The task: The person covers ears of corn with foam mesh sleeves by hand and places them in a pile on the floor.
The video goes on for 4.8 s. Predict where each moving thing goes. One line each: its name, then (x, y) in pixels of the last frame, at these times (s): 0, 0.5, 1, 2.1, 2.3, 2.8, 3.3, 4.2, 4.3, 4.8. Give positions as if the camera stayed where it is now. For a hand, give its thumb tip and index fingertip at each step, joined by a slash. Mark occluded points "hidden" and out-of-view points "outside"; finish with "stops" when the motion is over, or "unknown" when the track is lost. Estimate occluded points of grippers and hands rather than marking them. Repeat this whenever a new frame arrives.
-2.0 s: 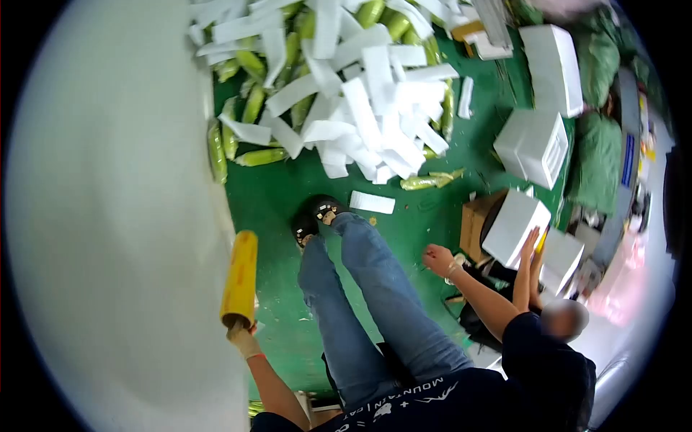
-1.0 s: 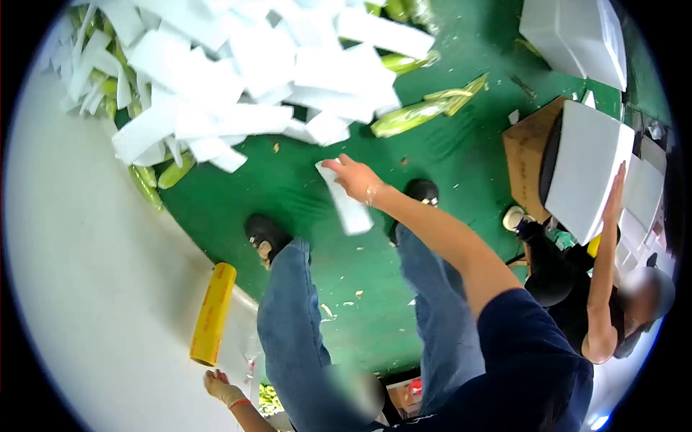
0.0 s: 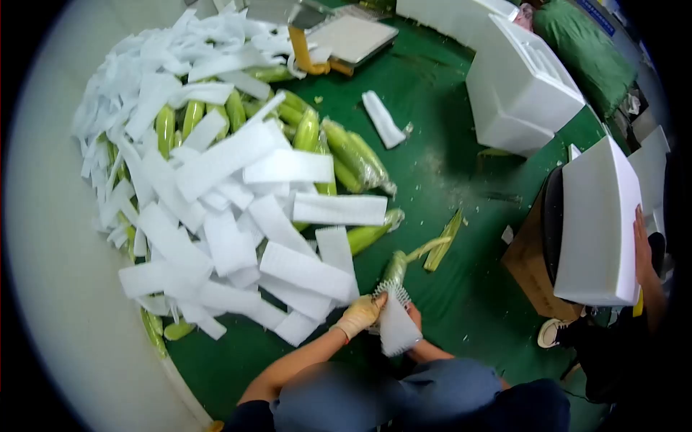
white foam mesh sleeve: (396, 321) (390, 288) (380, 268) (417, 155) stops
film-wrapped ear of corn: (394, 279) (390, 278) (380, 269) (415, 155) stops
white foam mesh sleeve: (383, 119) (383, 119) (383, 119) (397, 210) (405, 267) (380, 300) (337, 310) (416, 212) (428, 199) (430, 189)
film-wrapped ear of corn: (371, 232) (371, 232) (371, 232) (342, 265) (369, 263) (362, 264) (366, 272) (416, 212) (428, 199) (430, 190)
white foam mesh sleeve: hidden hidden hidden hidden (349, 337) (349, 337) (349, 337) (349, 337) (349, 337) (345, 290)
left hand: (386, 294)/(376, 304) (381, 281)/(386, 273) (368, 257)/(367, 265) (337, 289)/(322, 261) (364, 284)/(350, 258) (350, 290)/(348, 270) (347, 300)/(346, 294) (391, 232)/(386, 230) (369, 248)/(366, 240) (298, 279)/(298, 264)
right hand: (392, 305)/(390, 299) (403, 253)/(400, 264) (393, 263)/(404, 246) (403, 238)/(413, 228) (410, 273)/(426, 246) (379, 271)/(374, 268) (355, 304)/(361, 300) (437, 214)/(422, 216) (431, 211)/(438, 213) (352, 262)/(355, 246)

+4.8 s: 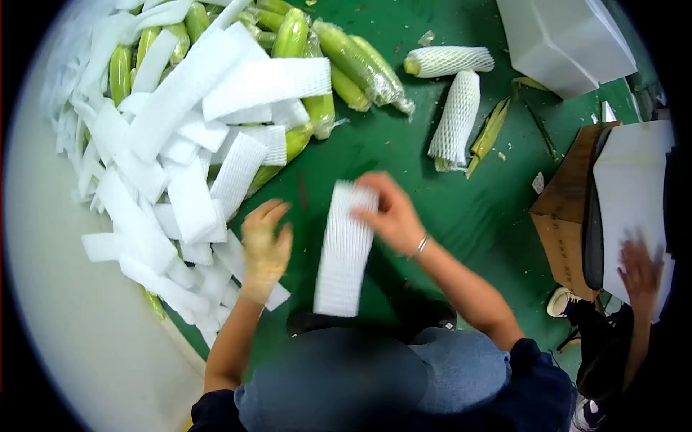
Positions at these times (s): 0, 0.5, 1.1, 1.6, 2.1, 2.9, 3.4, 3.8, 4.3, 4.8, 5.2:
white foam mesh sleeve: (346, 248) (366, 87) (369, 226) (443, 95) outside stops
film-wrapped ear of corn: (355, 63) (342, 49) (370, 204) (441, 97) outside stops
white foam mesh sleeve: hidden hidden (274, 122) (274, 122) (314, 172) (413, 32) (366, 128) (361, 118) (428, 101) (410, 96) (414, 19)
film-wrapped ear of corn: (382, 72) (382, 72) (382, 72) (382, 72) (382, 72) hidden hidden (389, 95) (429, 98) (411, 93) (414, 17)
white foam mesh sleeve: hidden hidden hidden (194, 101) (265, 65) (347, 70) (347, 70) (347, 70) (347, 70) (389, 67) (366, 28)
left hand: (285, 230)/(285, 210) (348, 60)/(344, 66) (347, 186)/(361, 183) (373, 116)/(360, 114) (312, 164)/(302, 164) (396, 52)/(397, 50) (414, 117)/(404, 109) (356, 105)/(366, 89) (373, 82)/(368, 96) (381, 104)/(378, 113) (357, 57)/(344, 39)
right hand: (356, 209)/(359, 187) (375, 62)/(380, 70) (386, 163)/(382, 177) (438, 98)/(407, 104) (290, 136)/(278, 91) (426, 58)/(422, 61) (403, 102)/(404, 111) (391, 63)/(389, 75) (410, 107)/(397, 112) (432, 113)/(417, 127) (374, 20)/outside

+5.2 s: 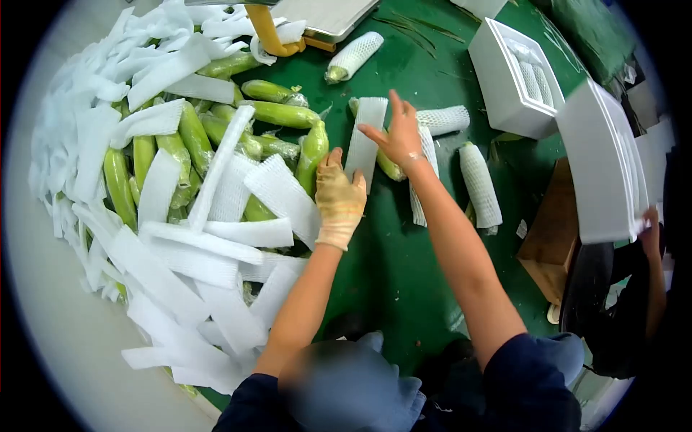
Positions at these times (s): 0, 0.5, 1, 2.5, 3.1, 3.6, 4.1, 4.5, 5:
white foam mesh sleeve: (479, 186) (479, 186) (479, 186) (431, 130) (436, 136) stops
film-wrapped ear of corn: (479, 188) (479, 188) (479, 188) (432, 132) (437, 138) stops
white foam mesh sleeve: (365, 143) (418, 189) (362, 200) (375, 119) (375, 127) stops
film-wrapped ear of corn: (381, 151) (381, 151) (407, 151) (377, 121) (376, 130) stops
white foam mesh sleeve: (283, 200) (283, 200) (283, 200) (283, 200) (367, 141) (344, 140) (341, 260) (412, 243) (430, 243)
film-wrapped ear of corn: (313, 158) (313, 158) (313, 158) (313, 158) hidden hidden (333, 255) (416, 244) (432, 243)
white foam mesh sleeve: hidden hidden hidden hidden hidden hidden (279, 192) (373, 189) (389, 152)
left hand: (360, 173)/(346, 155) (377, 157)/(379, 149) (380, 174)/(385, 171) (390, 149)/(368, 131) (321, 133)/(322, 137) (315, 138)/(305, 142) (310, 234)/(305, 238) (361, 214)/(352, 209) (360, 207)/(351, 183)
right hand: (371, 129)/(399, 98) (385, 155)/(384, 157) (410, 179)/(412, 188) (407, 132)/(423, 108) (327, 138)/(325, 129) (331, 140)/(331, 157) (331, 231)/(330, 238) (381, 233)/(369, 239) (385, 168)/(401, 136)

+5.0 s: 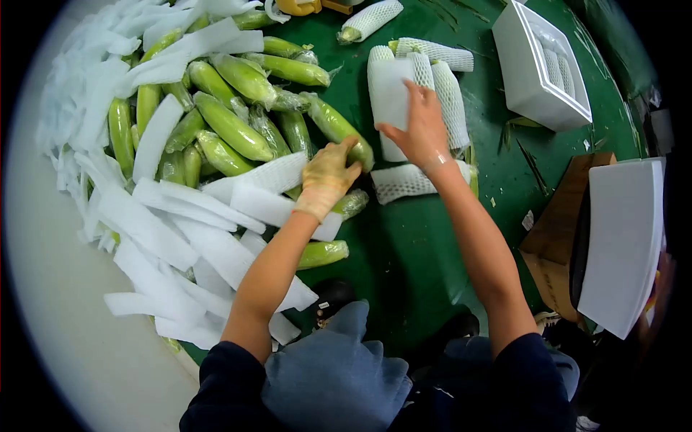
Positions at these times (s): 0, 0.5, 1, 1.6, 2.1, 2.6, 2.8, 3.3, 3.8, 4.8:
white foam mesh sleeve: (391, 110) (359, 183) (349, 161) (303, 246) (437, 190) (309, 184) (336, 145) (408, 79) (363, 44) (363, 44)
film-wrapped ear of corn: (341, 130) (341, 130) (341, 130) (341, 130) (385, 149) (344, 163) (330, 139) (405, 78) (360, 45) (360, 45)
white foam mesh sleeve: hidden hidden hidden hidden hidden hidden hidden hidden (365, 235) (336, 304)
film-wrapped ear of corn: (346, 206) (346, 206) (346, 206) (346, 206) (346, 206) (346, 206) (346, 206) (346, 206) (346, 206) (328, 246)
left hand: (357, 166)/(351, 141) (324, 205)/(314, 199) (320, 124)/(316, 121) (334, 178)/(346, 176) (411, 177)/(405, 175) (337, 185)/(337, 175) (328, 148)/(325, 143) (296, 155)/(296, 145) (243, 229)/(235, 218) (342, 260)/(346, 238)
right hand: (387, 127)/(406, 95) (359, 147)/(353, 120) (366, 125)/(358, 133) (342, 183)/(353, 195) (425, 153)/(433, 162) (357, 125)/(363, 139) (358, 135)/(359, 143) (351, 157)/(345, 155) (354, 183)/(353, 170) (325, 245)/(334, 243)

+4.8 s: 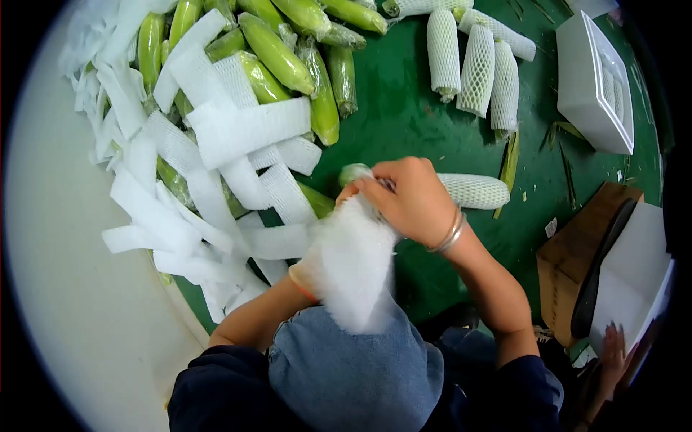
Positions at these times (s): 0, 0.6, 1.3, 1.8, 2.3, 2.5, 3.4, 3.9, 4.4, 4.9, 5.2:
white foam mesh sleeve: (355, 259) (361, 216) (471, 17) (551, 14) stops
film-wrapped ear of corn: (359, 192) (360, 194) (472, 17) (551, 15) stops
white foam mesh sleeve: (252, 132) (252, 132) (252, 132) (313, 236) (347, 239) (353, 246) (429, 131) (455, 32) stops
film-wrapped ear of corn: (316, 201) (323, 209) (330, 216) (322, 211) (316, 208) (324, 205) (433, 128) (459, 33) stops
white foam mesh sleeve: hidden hidden hidden (263, 143) (263, 143) (263, 143) (263, 143) (285, 105) (341, 155) (302, 107) (327, 186)
film-wrapped ear of corn: (277, 53) (277, 53) (277, 53) (277, 53) (277, 53) (277, 53) (277, 53) (277, 53) (277, 53) (266, 50) (329, 107)
left hand: (370, 212)/(377, 190) (349, 151)/(347, 160) (335, 204)/(328, 192) (309, 227)/(309, 207) (320, 224)/(331, 218) (332, 211)/(352, 214) (360, 144)/(355, 143) (313, 166)/(302, 158) (333, 102)/(320, 86) (283, 79)/(261, 84) (336, 140)/(349, 129)
right hand: (362, 187)/(370, 188) (374, 156)/(370, 169) (280, 115)/(284, 75) (333, 196)/(331, 189) (355, 202)/(357, 205) (350, 217)/(368, 223) (418, 130)/(395, 130) (307, 102)/(313, 72) (348, 89)/(338, 83) (291, 78)/(299, 79) (346, 134)/(356, 128)

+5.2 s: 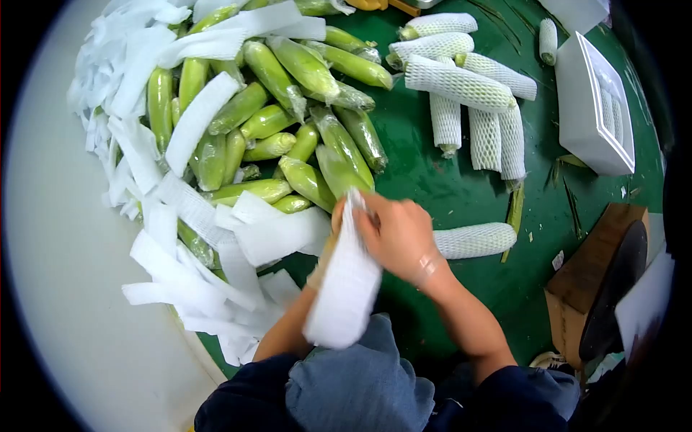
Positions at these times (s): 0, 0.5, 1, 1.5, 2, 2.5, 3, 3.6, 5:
white foam mesh sleeve: (346, 270) (329, 196) (438, 200) (477, 218) stops
film-wrapped ear of corn: (343, 184) (319, 189) (443, 196) (473, 218) stops
white foam mesh sleeve: (287, 235) (287, 235) (287, 235) (286, 238) (384, 257) (311, 298) (330, 212) (472, 182) (472, 182)
film-wrapped ear of corn: (342, 146) (342, 146) (342, 146) (342, 146) (342, 146) (336, 216) (331, 218) (466, 180) (466, 180)
white foam mesh sleeve: hidden hidden hidden hidden (301, 207) (301, 207) (301, 207) (316, 219) (330, 205)
film-wrapped ear of corn: hidden (346, 155) (346, 155) (346, 155) (346, 155) (346, 155) (346, 155) (346, 155) (343, 193)
left hand: (351, 215)/(362, 201) (321, 195)/(329, 194) (393, 194)/(383, 199) (342, 251)/(343, 249) (344, 216)/(346, 210) (327, 234)/(350, 235) (317, 187)/(322, 196) (313, 193)/(300, 183) (324, 189)/(335, 180)
right hand: (360, 215)/(369, 205) (349, 179)/(353, 188) (437, 196)/(416, 194) (266, 252)/(240, 228) (360, 215)/(361, 209) (344, 250)/(356, 247) (351, 182)/(345, 188) (345, 199)/(352, 182) (355, 167)/(357, 177)

